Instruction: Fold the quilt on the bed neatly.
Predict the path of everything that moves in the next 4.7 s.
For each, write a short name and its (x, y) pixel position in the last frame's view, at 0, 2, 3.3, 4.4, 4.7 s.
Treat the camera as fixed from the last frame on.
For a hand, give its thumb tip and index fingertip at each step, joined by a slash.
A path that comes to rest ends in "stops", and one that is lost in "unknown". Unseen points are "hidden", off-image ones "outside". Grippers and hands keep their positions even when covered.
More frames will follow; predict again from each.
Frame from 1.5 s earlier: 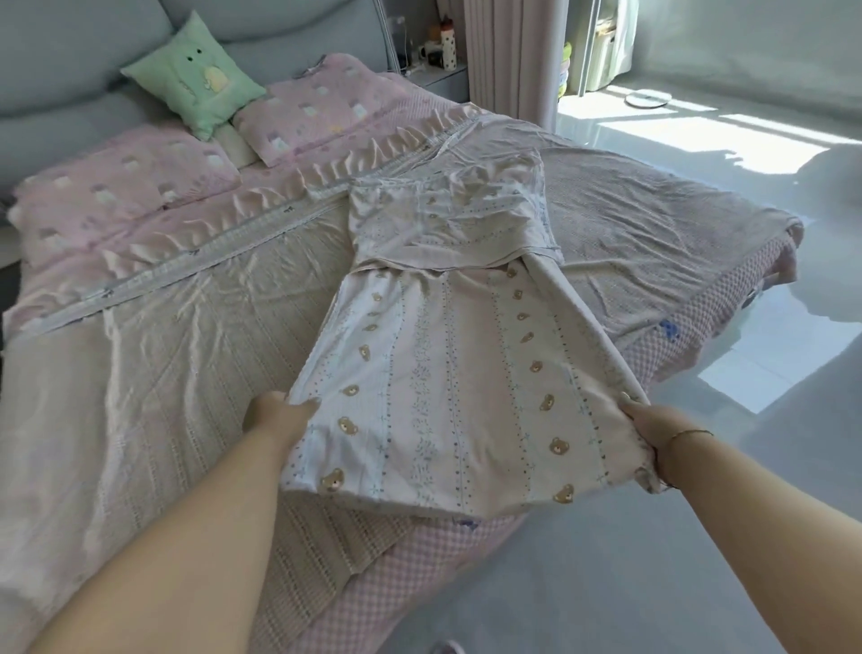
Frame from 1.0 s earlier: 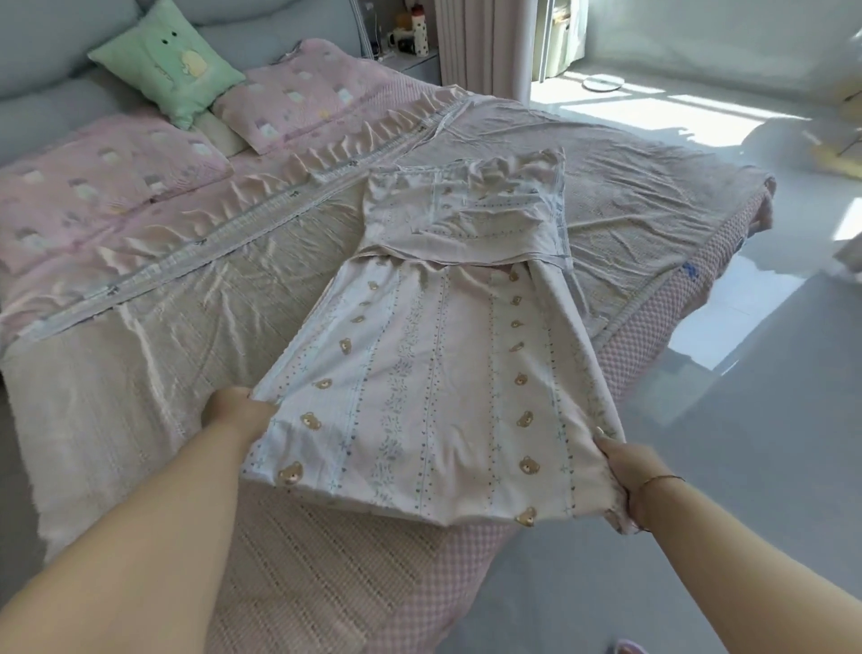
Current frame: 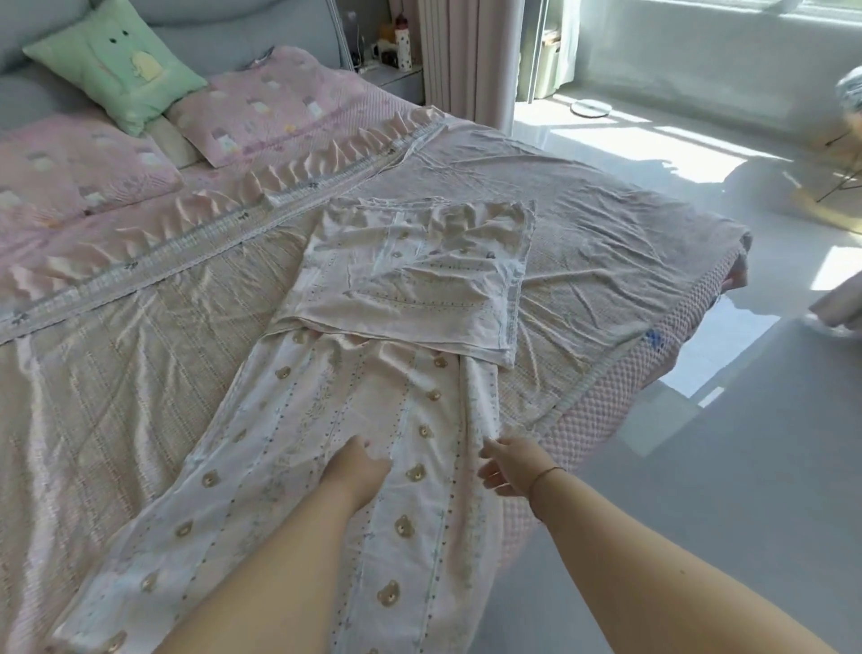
pink and white bear-print quilt: (364, 398) (403, 273) (392, 288) (404, 268) (397, 270)
left hand: (392, 454)/(367, 436) (349, 309)/(351, 334) (391, 257)/(385, 285) (353, 213)/(359, 215) (332, 226)/(336, 234)
right hand: (484, 438)/(480, 461) (461, 206)/(475, 204) (472, 244)/(487, 251) (409, 192)/(406, 195) (402, 185)/(402, 196)

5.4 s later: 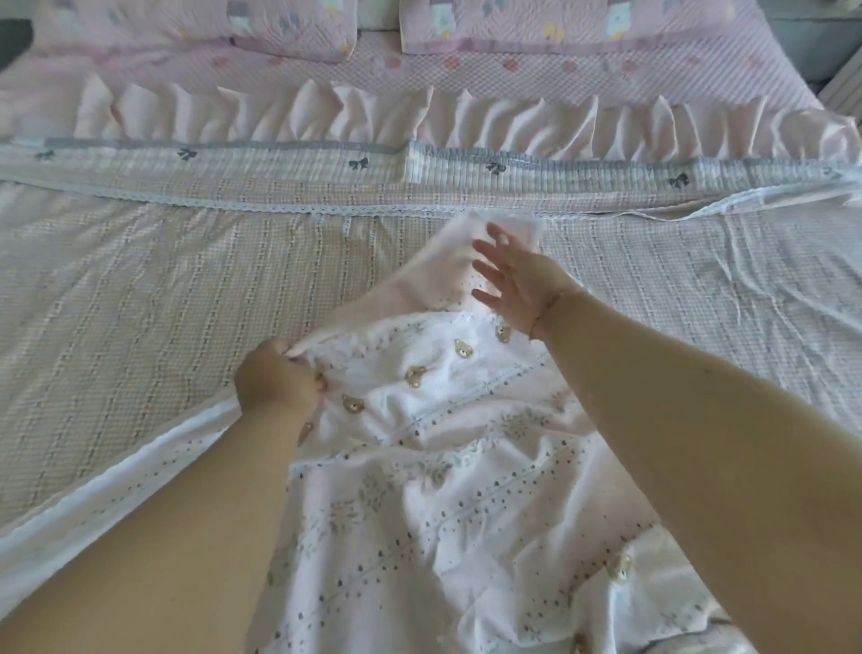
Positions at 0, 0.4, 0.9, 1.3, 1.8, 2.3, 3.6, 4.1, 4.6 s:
pink and white bear-print quilt: (404, 472) (432, 489) (487, 467) (478, 480) (479, 537) (426, 549) outside outside outside
left hand: (290, 357)/(294, 354) (408, 422)/(390, 384) (373, 294)/(368, 296) (400, 323)/(376, 287) (487, 485)/(466, 436) (478, 600)/(432, 530) outside outside outside
right hand: (487, 246)/(484, 231) (644, 400)/(655, 373) (719, 351)/(728, 372) (743, 427)/(756, 450) (844, 439)/(844, 456) (529, 625)/(504, 544) outside/(485, 641) outside outside

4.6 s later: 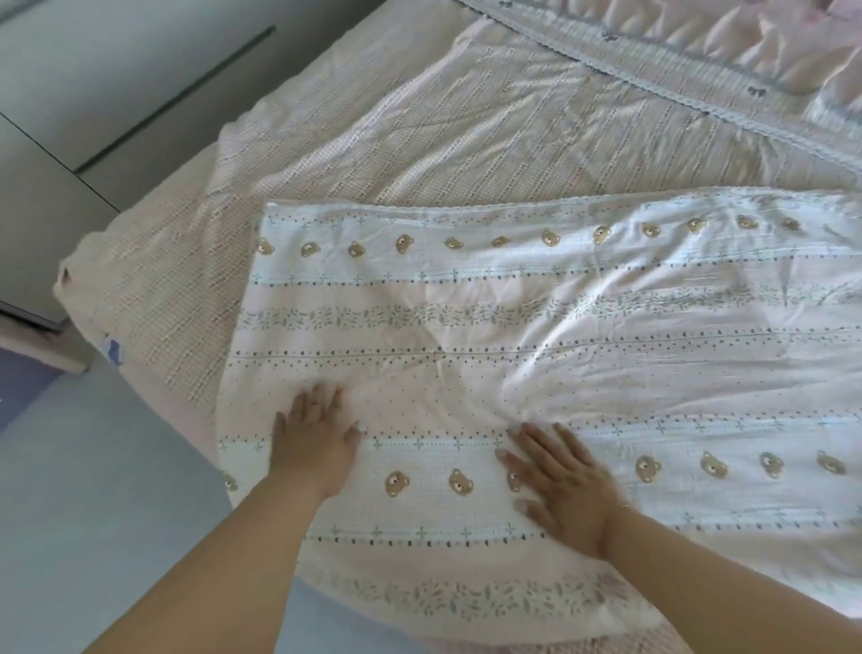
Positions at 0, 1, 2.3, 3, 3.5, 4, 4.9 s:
pink and white bear-print quilt: (552, 398) (648, 368) (667, 394) outside outside hidden outside
left hand: (355, 417)/(336, 377) (626, 283)/(641, 256) (667, 234)/(623, 201) outside unknown
right hand: (517, 495)/(510, 453) (664, 410)/(712, 399) (708, 536)/(713, 619) outside unknown

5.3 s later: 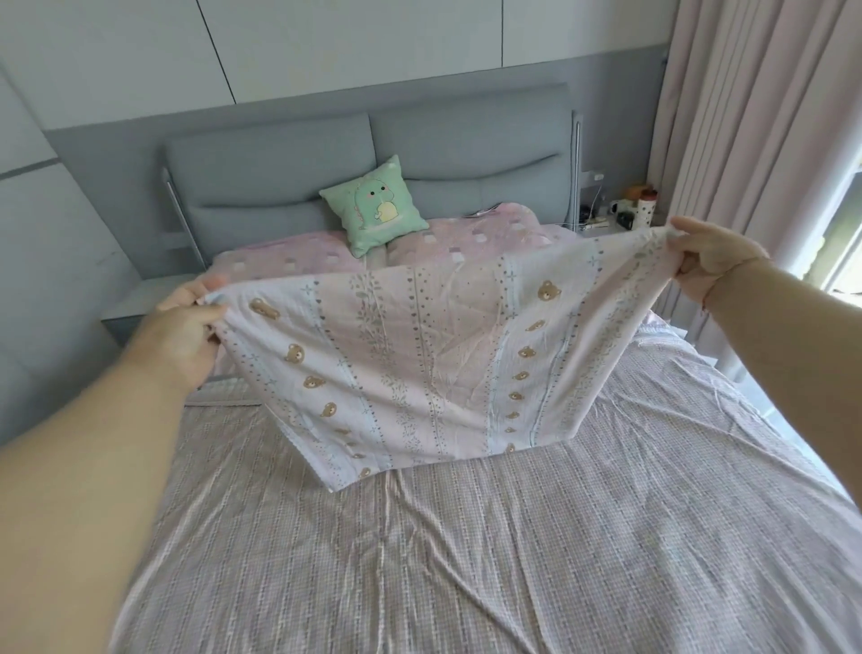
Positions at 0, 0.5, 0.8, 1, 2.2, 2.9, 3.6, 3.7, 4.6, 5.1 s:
pink and white bear-print quilt: (438, 357) (452, 540) (458, 628) outside (469, 546) (467, 531) (464, 528) (463, 530) (463, 529) (471, 525)
left hand: (227, 310)/(235, 286) (208, 520)/(215, 492) outside/(246, 637) outside (290, 507)/(293, 492) (337, 481)/(329, 457) (427, 494)/(417, 468) (419, 494)/(409, 471) (416, 485)/(397, 464) (467, 482)/(457, 454)
right hand: (664, 240)/(664, 217) (724, 432)/(718, 423) (757, 562)/(767, 565) (761, 638)/(772, 643) (649, 443)/(638, 436) (575, 462)/(585, 472) (461, 502)/(459, 471) (479, 488)/(480, 459) (514, 477)/(541, 461) (486, 546)/(474, 546)

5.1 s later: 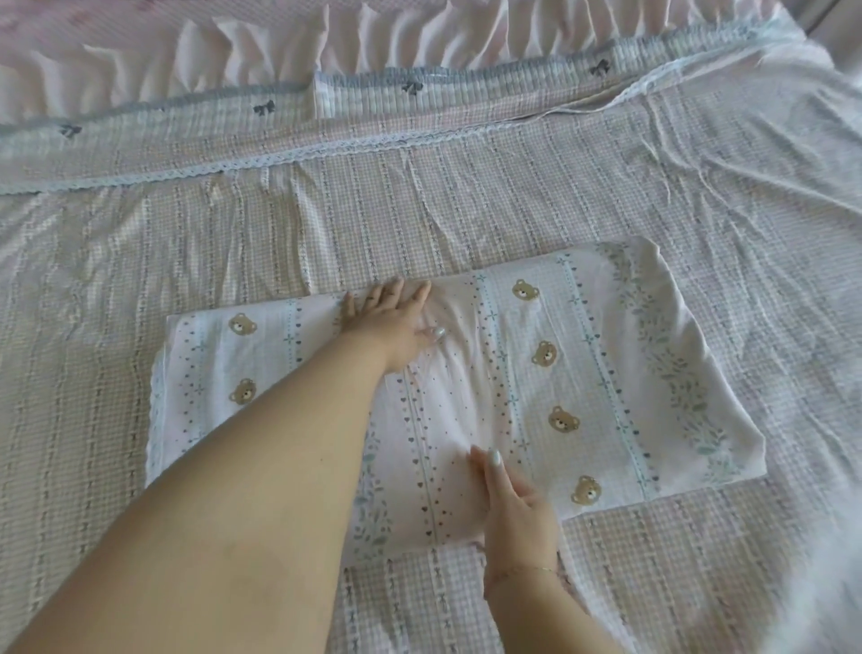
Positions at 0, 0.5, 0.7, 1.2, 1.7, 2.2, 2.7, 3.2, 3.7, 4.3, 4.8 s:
pink and white bear-print quilt: (451, 405) (455, 409) (460, 403) (417, 458) outside (413, 527) (421, 522) (409, 529) (407, 514) (418, 519) (402, 599)
left hand: (442, 326)/(423, 276) (455, 338)/(412, 298) (459, 334)/(401, 287) (228, 197)/(257, 245) outside outside (328, 531)/(265, 528) (375, 429)/(339, 373) (330, 453)/(274, 420) (313, 473)/(244, 471) (211, 540)/(261, 548)
right hand: (480, 450)/(460, 452) (442, 477)/(439, 506) (440, 487)/(448, 482) (649, 249)/(642, 296) outside (573, 557)/(583, 593) (504, 440)/(540, 412) (412, 448)/(412, 382) (435, 431)/(448, 370) (481, 439)/(536, 426) (482, 510)/(513, 510)

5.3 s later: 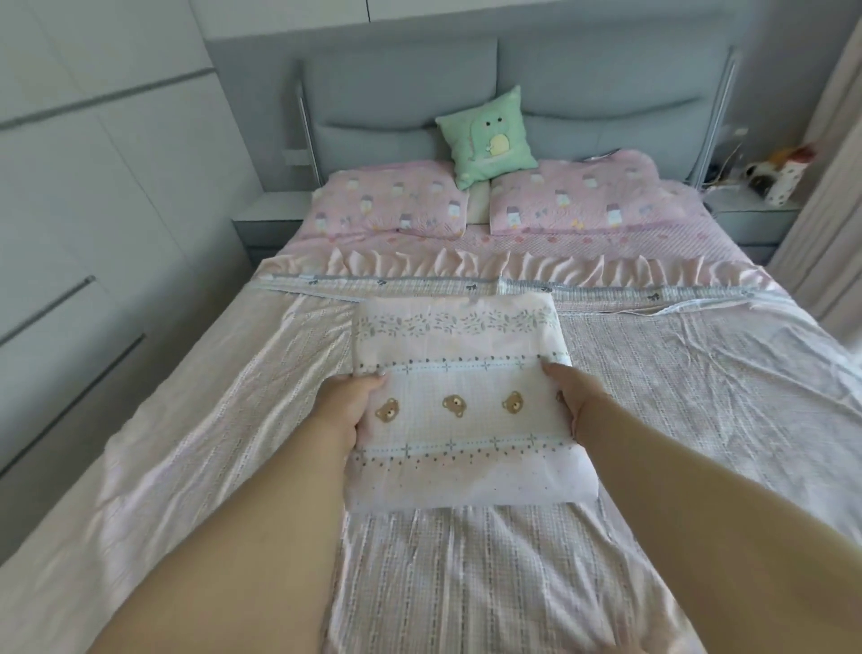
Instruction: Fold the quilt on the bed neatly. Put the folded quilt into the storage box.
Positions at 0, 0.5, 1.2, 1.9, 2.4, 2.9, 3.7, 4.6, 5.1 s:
pink and white bear-print quilt: (465, 402) (440, 457) outside hidden outside outside outside outside outside
left hand: (391, 383)/(386, 389) (344, 421)/(332, 429) outside unknown
right hand: (533, 361)/(540, 383) (544, 404)/(548, 431) outside outside outside outside outside outside outside

